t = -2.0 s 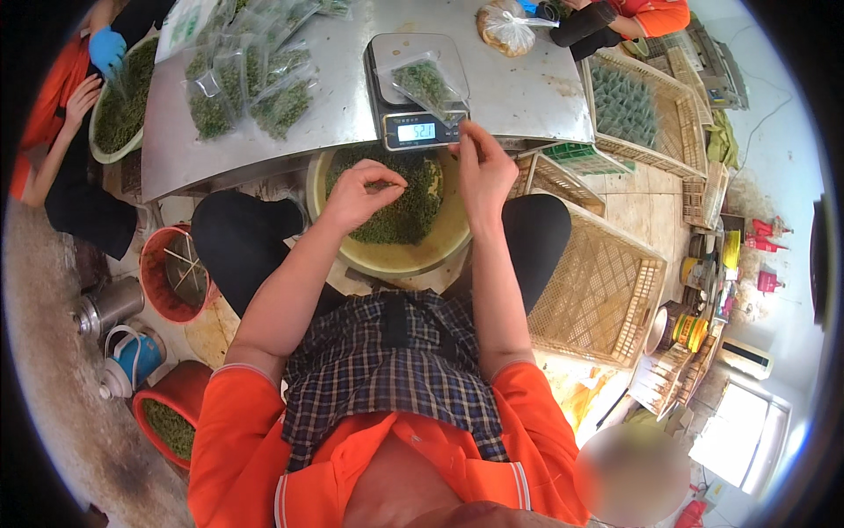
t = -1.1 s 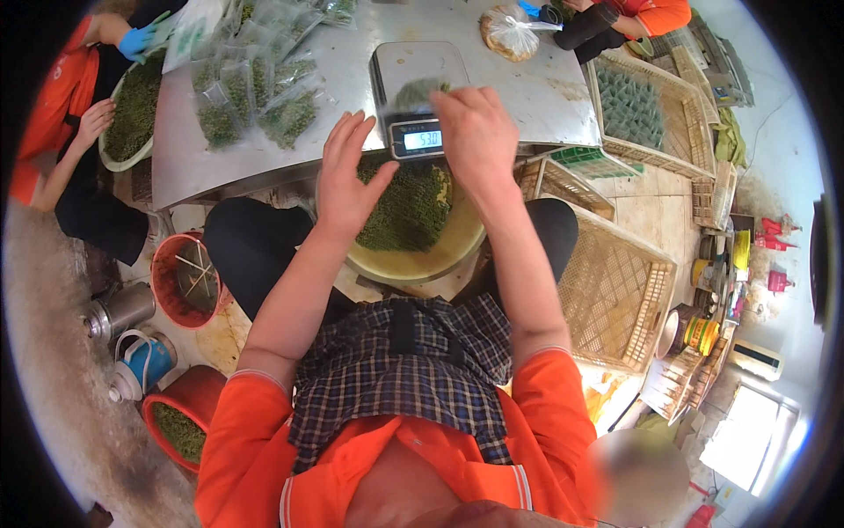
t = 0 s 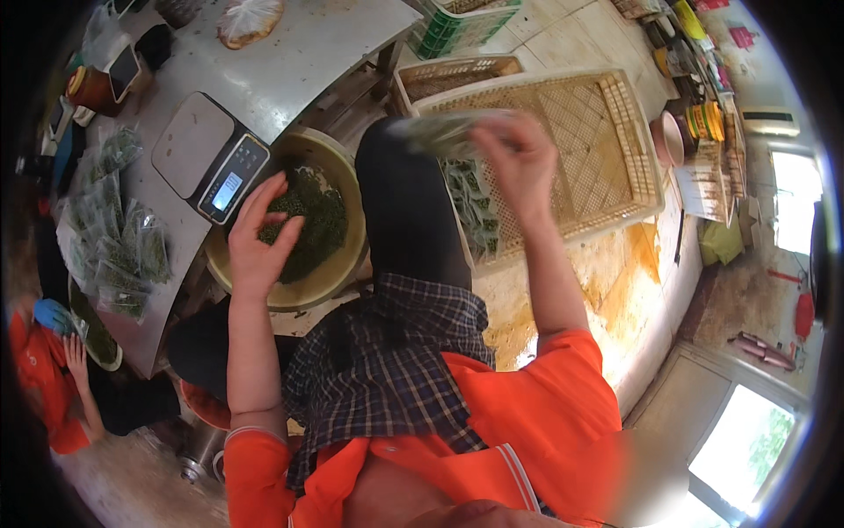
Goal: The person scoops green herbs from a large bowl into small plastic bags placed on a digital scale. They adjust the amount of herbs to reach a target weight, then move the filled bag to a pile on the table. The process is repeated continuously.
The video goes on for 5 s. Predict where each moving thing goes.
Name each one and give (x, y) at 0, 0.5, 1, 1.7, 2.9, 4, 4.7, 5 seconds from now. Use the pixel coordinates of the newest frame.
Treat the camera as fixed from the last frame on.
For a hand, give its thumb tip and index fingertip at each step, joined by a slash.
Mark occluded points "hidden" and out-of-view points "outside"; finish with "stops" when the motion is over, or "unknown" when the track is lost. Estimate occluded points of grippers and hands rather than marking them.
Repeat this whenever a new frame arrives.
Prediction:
small clear plastic bag of green herbs: (149, 251) (149, 251) (142, 233) (190, 163) stops
left hand: (295, 222)/(281, 177) (222, 265)/(212, 254) (135, 226)/(133, 219) (206, 243)/(206, 226) (240, 234)/(246, 223) (250, 229)/(267, 224) (268, 234)/(270, 228) (274, 236)/(274, 231)
right hand: (473, 139)/(478, 131) (478, 115)/(480, 114) (431, 66)/(428, 56) (311, 263)/(317, 258) (292, 200)/(294, 198) (244, 163)/(245, 151) (276, 232)/(274, 221) (253, 175)/(248, 167)

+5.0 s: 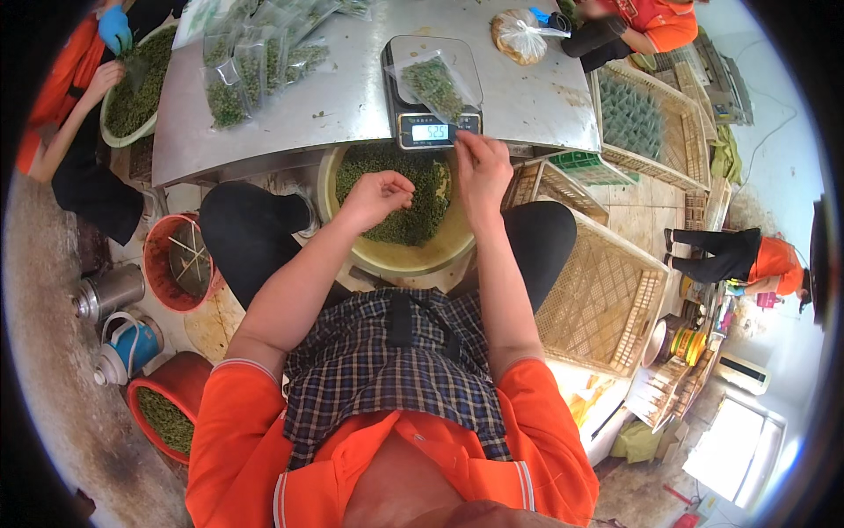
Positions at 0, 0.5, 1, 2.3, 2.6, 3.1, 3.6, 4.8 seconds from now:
small clear plastic bag of green herbs: (433, 84) (433, 84) (433, 84) (410, 185) (411, 189) (579, 227) hidden hidden
left hand: (408, 194)/(408, 191) (416, 201)/(421, 193) (391, 159)/(403, 162) (421, 210)/(421, 174) (417, 207)/(419, 176) (460, 206)/(472, 170) (385, 199)/(389, 188) (403, 96)/(418, 75)
right hand: (460, 146)/(463, 137) (436, 190)/(416, 186) (507, 126)/(473, 117) (419, 216)/(422, 191) (420, 223)/(423, 199) (588, 249)/(599, 243) (548, 248)/(545, 252) (394, 230)/(398, 230)

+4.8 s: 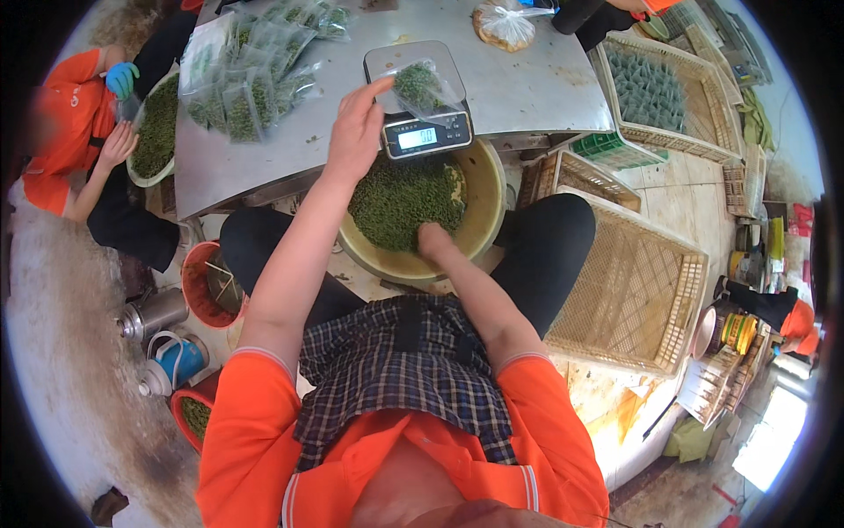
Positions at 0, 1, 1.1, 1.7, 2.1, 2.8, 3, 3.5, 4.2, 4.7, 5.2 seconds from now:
small clear plastic bag of green herbs: (419, 87) (407, 89) (407, 89) (407, 89) (407, 89) (407, 89) (407, 89) (407, 89) (398, 82) (411, 88) (411, 88)
pinch of green herbs: hidden (446, 189) (456, 143) (433, 195) (449, 117) hidden hidden hidden hidden hidden hidden
left hand: (379, 108)/(389, 85) (393, 187)/(398, 185) (396, 186)/(402, 184) (400, 181)/(416, 193) (397, 180)/(411, 187) (402, 187)/(411, 189) (407, 190)/(415, 181) (436, 193)/(437, 180) (463, 73)/(452, 99) (434, 166)/(438, 156) (355, 154)/(355, 147)
right hand: (416, 238)/(421, 238) (456, 177)/(449, 171) (468, 137)/(459, 132) (441, 192)/(438, 180) (464, 127)/(460, 118) (506, 268)/(539, 188) outside outside outside outside (468, 187)/(475, 167)

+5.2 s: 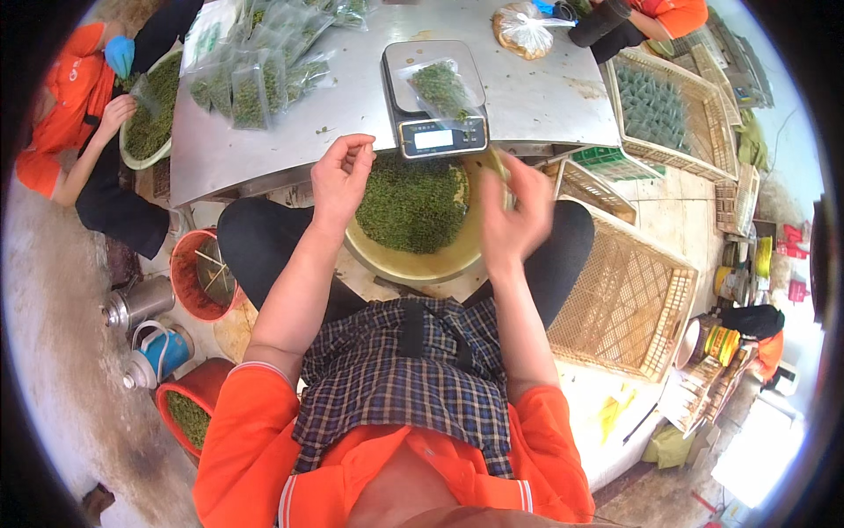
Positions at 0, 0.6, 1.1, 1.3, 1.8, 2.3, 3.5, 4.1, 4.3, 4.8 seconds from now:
small clear plastic bag of green herbs: (439, 87) (398, 170) (529, 242) (614, 271) hidden hidden hidden hidden hidden hidden
small clear plastic bag of green herbs: hidden hidden hidden hidden hidden (341, 61) (427, 86) stops
left hand: (371, 149)/(372, 141) (418, 194)/(412, 168) (492, 245)/(515, 193) (453, 208)/(462, 177) (274, 116)/(262, 108) (331, 63)/(336, 55) (409, 193)/(415, 193) (402, 177)/(410, 174) (402, 179)/(409, 174) (388, 163)/(395, 155)
right hand: (494, 196)/(504, 177) (427, 199)/(431, 191) (557, 266)/(563, 256) (615, 286)/(619, 283) (571, 273)/(576, 275) (513, 201)/(510, 187) (434, 209)/(430, 201) (492, 146)/(469, 138) (438, 206)/(438, 202) (472, 150)/(472, 142)

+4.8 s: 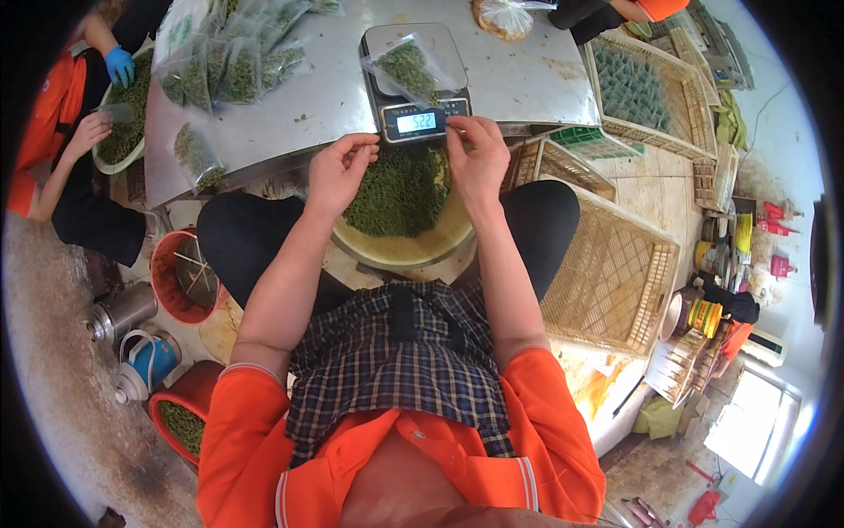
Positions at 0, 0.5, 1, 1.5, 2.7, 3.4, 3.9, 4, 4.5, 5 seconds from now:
small clear plastic bag of green herbs: (409, 69) (409, 69) (409, 69) (409, 69) (409, 69) (406, 190) (431, 206) (465, 231) hidden hidden
left hand: (367, 148)/(374, 140) (374, 153)/(382, 145) (397, 170)/(403, 168) (398, 174)/(397, 172) (373, 162)/(375, 143) (423, 209)/(417, 168) (425, 217)/(433, 185) (464, 233)/(480, 197) (423, 224)/(432, 212) (191, 164)/(191, 138)
right hand: (454, 132)/(453, 124) (382, 232)/(386, 227) (399, 184)/(401, 177) (415, 183)/(418, 174) (472, 129)/(475, 120) (416, 209)/(423, 190) (466, 229)/(479, 207) (504, 244)/(515, 231) (552, 286)/(552, 292) (583, 239)/(589, 236)

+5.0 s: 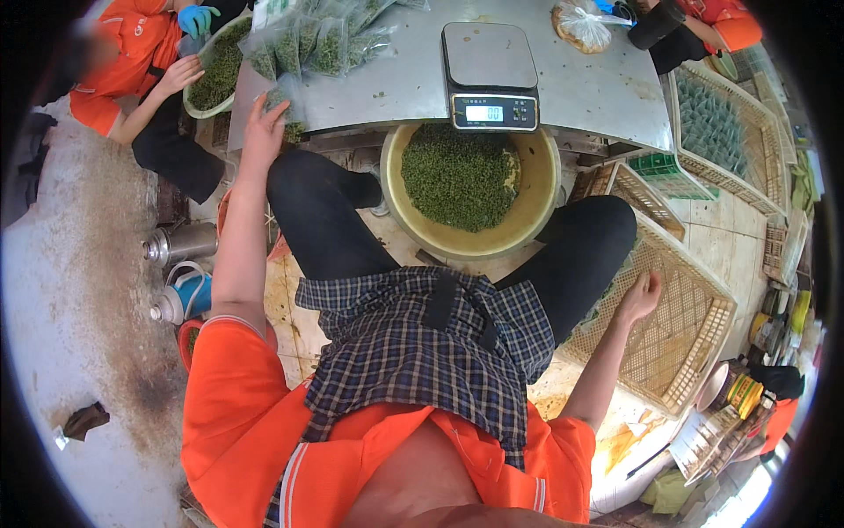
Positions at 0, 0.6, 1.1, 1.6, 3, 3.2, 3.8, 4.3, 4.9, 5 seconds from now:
small clear plastic bag of green herbs: (281, 110) (425, 34) (496, 66) stops
left hand: (278, 117)/(281, 95) (424, 26)/(439, 19) (463, 91)/(470, 76) (446, 163)/(453, 164) (455, 154)/(462, 152) (455, 155)/(462, 150) (457, 160)/(464, 154) (460, 165)/(468, 159) stops
right hand: (643, 275)/(650, 274) (477, 193)/(477, 186) (432, 217)/(443, 212) (443, 199)/(446, 198) (430, 218)/(441, 210) (453, 216)/(458, 209) (528, 98)/(532, 92) (484, 194)/(486, 186) (518, 89)/(519, 72) (523, 104)/(521, 87)

